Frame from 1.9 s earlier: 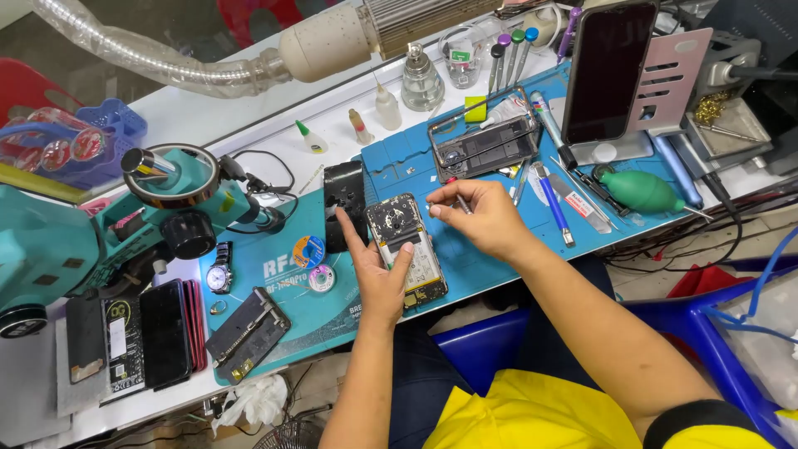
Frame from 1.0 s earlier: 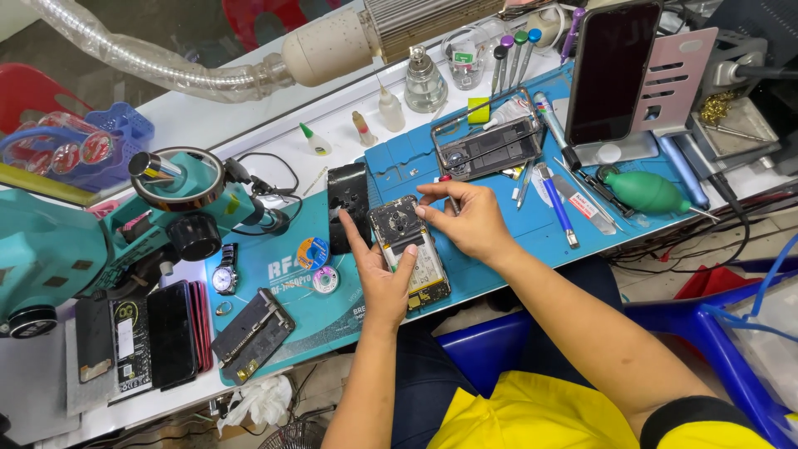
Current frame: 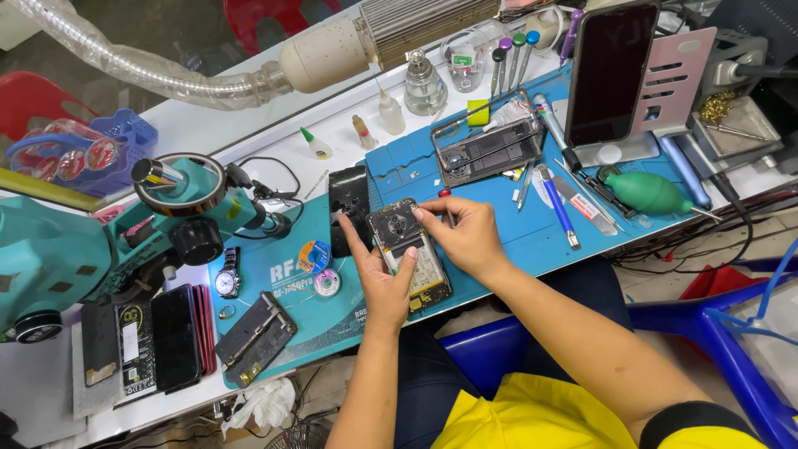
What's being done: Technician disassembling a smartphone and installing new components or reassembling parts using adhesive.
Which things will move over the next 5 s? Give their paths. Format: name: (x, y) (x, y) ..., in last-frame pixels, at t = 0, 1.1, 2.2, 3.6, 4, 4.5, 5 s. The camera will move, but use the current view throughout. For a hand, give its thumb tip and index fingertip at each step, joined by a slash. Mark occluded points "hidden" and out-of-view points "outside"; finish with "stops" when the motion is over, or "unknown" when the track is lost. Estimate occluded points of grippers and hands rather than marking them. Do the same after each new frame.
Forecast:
red-capped precision screwdriver: (450, 218) (451, 236) (452, 227) (484, 178) (453, 199) (442, 207) (440, 210)
left hand: (414, 250)/(341, 220) (416, 252)/(341, 220) (411, 248)/(336, 213) (401, 244)/(371, 210) (417, 242)/(421, 230) (405, 237)/(419, 237) (400, 237)/(412, 236)
right hand: (418, 212)/(418, 205) (419, 217)/(420, 216) (416, 219)/(419, 209) (491, 163)/(504, 131) (455, 186)/(463, 147) (444, 195)/(451, 155) (441, 201)/(447, 161)

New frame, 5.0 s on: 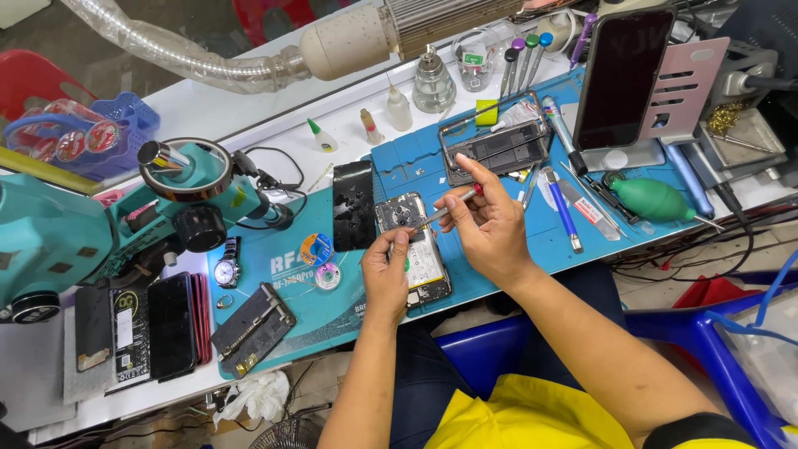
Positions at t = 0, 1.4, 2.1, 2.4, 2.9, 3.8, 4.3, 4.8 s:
red-capped precision screwdriver: (450, 207) (460, 195) (459, 192) (457, 191) (482, 175) (462, 201) (460, 202) (453, 209)
left hand: (407, 233)/(418, 233) (432, 248)/(379, 204) (426, 248)/(366, 201) (424, 249)/(362, 202) (416, 241)/(348, 203) (417, 237)/(415, 224) (414, 233)/(423, 233) (408, 234)/(414, 236)
right hand: (451, 198)/(459, 158) (446, 197)/(447, 159) (442, 190)/(434, 161) (443, 189)/(443, 160) (487, 165)/(493, 129) (470, 189)/(475, 157) (464, 191)/(469, 160) (451, 203)/(460, 167)

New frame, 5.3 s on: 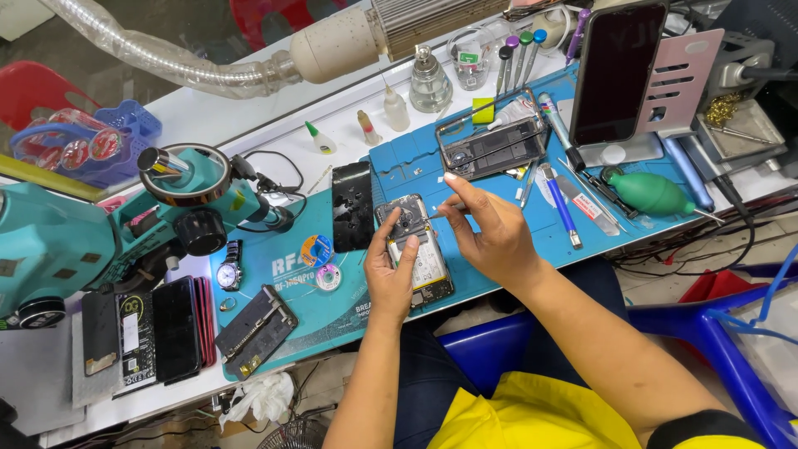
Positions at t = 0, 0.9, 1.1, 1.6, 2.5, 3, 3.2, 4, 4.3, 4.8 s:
opened smartphone with exposed battery: (414, 249) (413, 249) (413, 250) (412, 251) (382, 248) (383, 249) (386, 251) (385, 250) (391, 251) (393, 263)
red-capped precision screwdriver: (453, 211) (442, 208) (442, 209) (439, 215) (514, 158) (503, 169) (478, 215) (464, 239) stops
black phone back cover: (493, 147) (493, 147) (493, 147) (493, 147) (493, 147) (493, 147) (493, 147) (487, 150) (468, 184) (401, 216)
left hand: (416, 239)/(398, 212) (420, 246)/(365, 203) (423, 247)/(362, 204) (420, 252)/(359, 209) (380, 244)/(322, 215) (374, 247)/(353, 216) (370, 247)/(361, 220) (374, 245)/(358, 215) (380, 244)/(342, 210) (368, 240)/(381, 256)
right hand: (444, 207)/(445, 176) (431, 206)/(430, 177) (437, 203)/(430, 172) (430, 218)/(421, 191) (508, 152)/(514, 158) (506, 167)/(526, 126) (478, 215)/(474, 183) (514, 158)/(508, 159) (501, 187)/(494, 188) (474, 242)/(490, 222)

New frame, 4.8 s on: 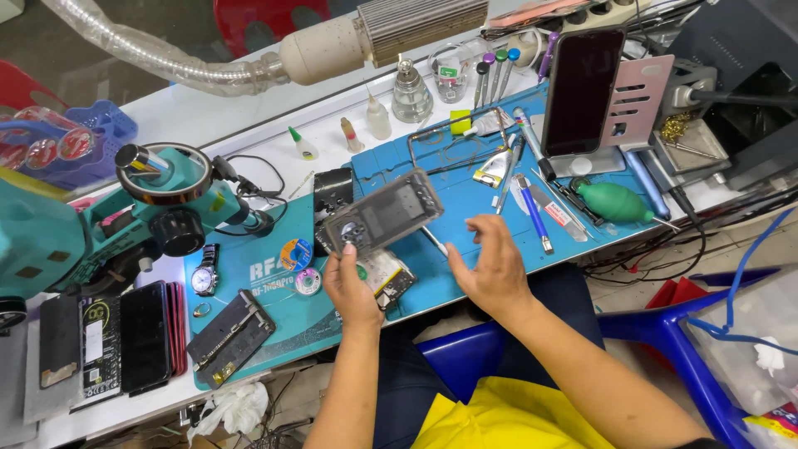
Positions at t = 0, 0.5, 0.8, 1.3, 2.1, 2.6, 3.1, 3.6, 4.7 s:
opened smartphone with exposed battery: (373, 264) (374, 263) (379, 263) (382, 264) (386, 262) (389, 263) (371, 266) (410, 177) (408, 171)
red-capped precision screwdriver: (436, 242) (483, 213) (503, 137) (531, 185) stops
black phone back cover: (382, 215) (382, 216) (393, 219) (395, 214) (409, 214) (421, 223) (512, 187) (529, 193) (435, 216)
hollow phone frame: (460, 143) (460, 143) (460, 143) (463, 133) (407, 213) (420, 219) (506, 194) (526, 200) (436, 212)
left hand: (348, 242)/(361, 257) (345, 247)/(354, 262) (356, 248)/(362, 263) (358, 248)/(367, 265) (369, 245)/(383, 258) (377, 244)/(389, 262) (387, 258)/(323, 231) (428, 189)/(371, 158) (436, 213)/(429, 200)
right hand: (451, 244)/(467, 224) (491, 228)/(493, 230) (505, 172)/(496, 156) (488, 165)/(489, 169) (450, 229)/(433, 230) (446, 252)/(437, 247) (530, 220)/(529, 220) (530, 234)/(527, 233) (463, 250)/(450, 249)

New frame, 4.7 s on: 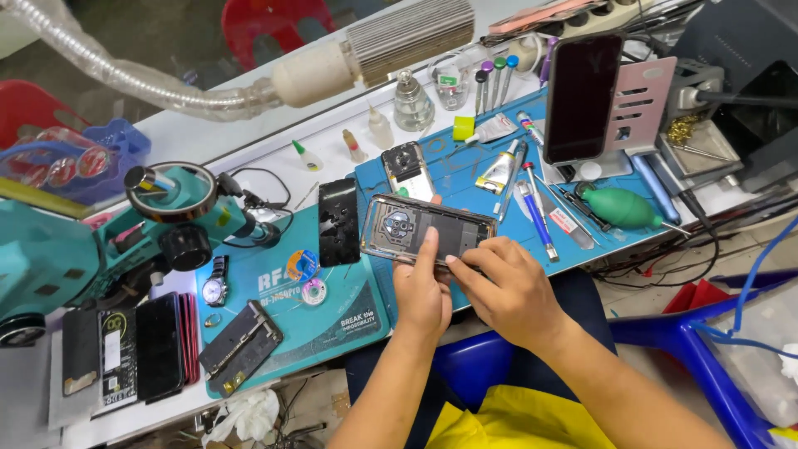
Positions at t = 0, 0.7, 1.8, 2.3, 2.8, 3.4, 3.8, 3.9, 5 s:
black phone back cover: (429, 233) (417, 242) (422, 240) (410, 248) (401, 254) (403, 258) (409, 257) (419, 255) (447, 221)
hollow phone frame: (428, 231) (419, 241) (423, 240) (412, 251) (404, 255) (405, 260) (401, 265) (398, 266) (406, 267)
left hand: (434, 227)/(428, 213) (425, 239)/(393, 201) (418, 235)/(406, 202) (323, 251)/(360, 201) (323, 255)/(363, 196) (333, 242)/(369, 197) (325, 248)/(374, 197) (319, 248)/(372, 195) (323, 236)/(385, 198)
right hand: (461, 264)/(447, 263) (462, 288)/(475, 233) (490, 248)/(479, 244) (477, 270)/(465, 268) (450, 302)/(449, 267) (440, 314)/(441, 270) (443, 317)/(441, 271) (453, 309)/(445, 271) (505, 245)/(463, 253)

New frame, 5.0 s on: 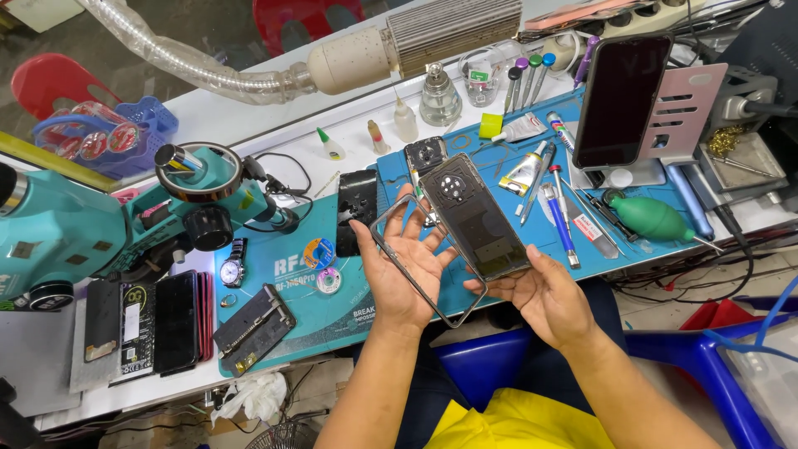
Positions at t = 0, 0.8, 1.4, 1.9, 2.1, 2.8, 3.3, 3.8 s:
black phone back cover: (475, 217) (475, 219) (514, 211) stops
hollow phone frame: (428, 261) (425, 260) (440, 259) (455, 262) (455, 260) (452, 251) (465, 250) (464, 242)
left hand: (348, 222)/(412, 189) (347, 224)/(403, 187) (379, 222)/(405, 189) (405, 228)/(432, 191) (407, 228)/(426, 192) (423, 210)/(429, 190) (465, 241)/(471, 240) (452, 238)/(458, 245)
right hand: (532, 247)/(487, 251) (520, 269)/(497, 245) (486, 262)/(479, 252) (448, 269)/(443, 263) (449, 267)/(447, 264) (458, 251)/(453, 256) (478, 224)/(476, 221) (486, 228)/(482, 213)

